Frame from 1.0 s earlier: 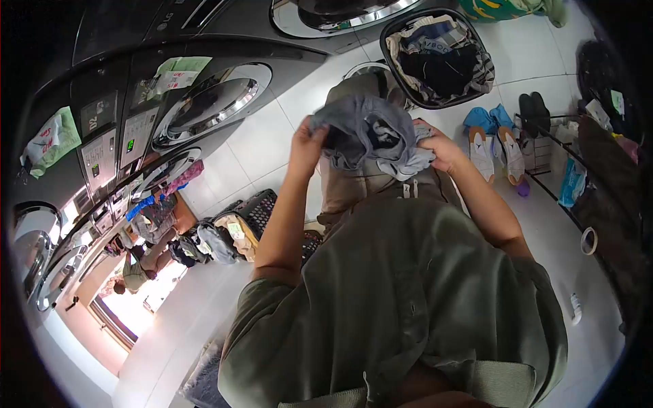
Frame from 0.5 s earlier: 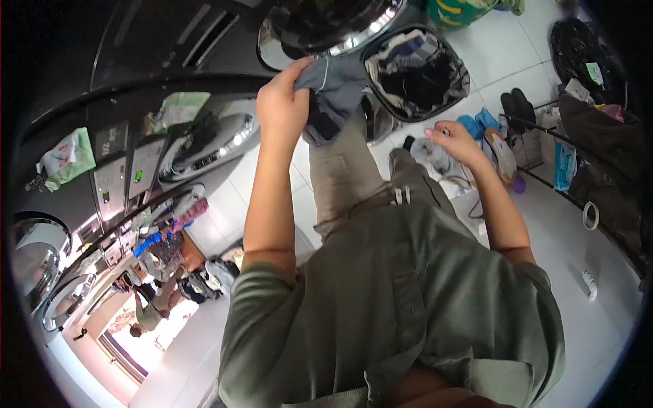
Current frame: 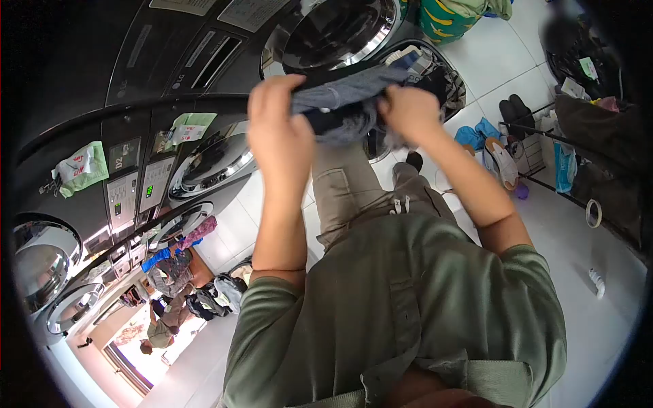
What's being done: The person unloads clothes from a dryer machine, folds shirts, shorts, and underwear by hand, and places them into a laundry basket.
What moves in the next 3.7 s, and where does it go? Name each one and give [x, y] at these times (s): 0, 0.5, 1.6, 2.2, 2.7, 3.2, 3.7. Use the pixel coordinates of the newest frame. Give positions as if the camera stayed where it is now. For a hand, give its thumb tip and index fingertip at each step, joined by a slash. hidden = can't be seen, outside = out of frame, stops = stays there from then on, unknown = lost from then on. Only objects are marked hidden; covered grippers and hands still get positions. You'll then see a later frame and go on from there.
dark blue-gray underwear: [345, 100] [288, 110] [367, 86] [413, 56] stops
light gray underwear: [393, 138] [361, 174] [444, 131] [420, 131] [425, 109] [453, 133] [425, 124]
left hand: [279, 114]/[287, 81] [266, 106]/[263, 97] [305, 71]/[311, 60] [400, 109]/[397, 97] [422, 84]/[423, 88] [413, 160]/[408, 144] [343, 97]/[340, 85]
right hand: [385, 104]/[397, 101] [340, 150]/[317, 122] [422, 105]/[424, 87] [428, 117]/[419, 101] [436, 106]/[439, 98] [504, 107]/[497, 98] [514, 140]/[488, 116]

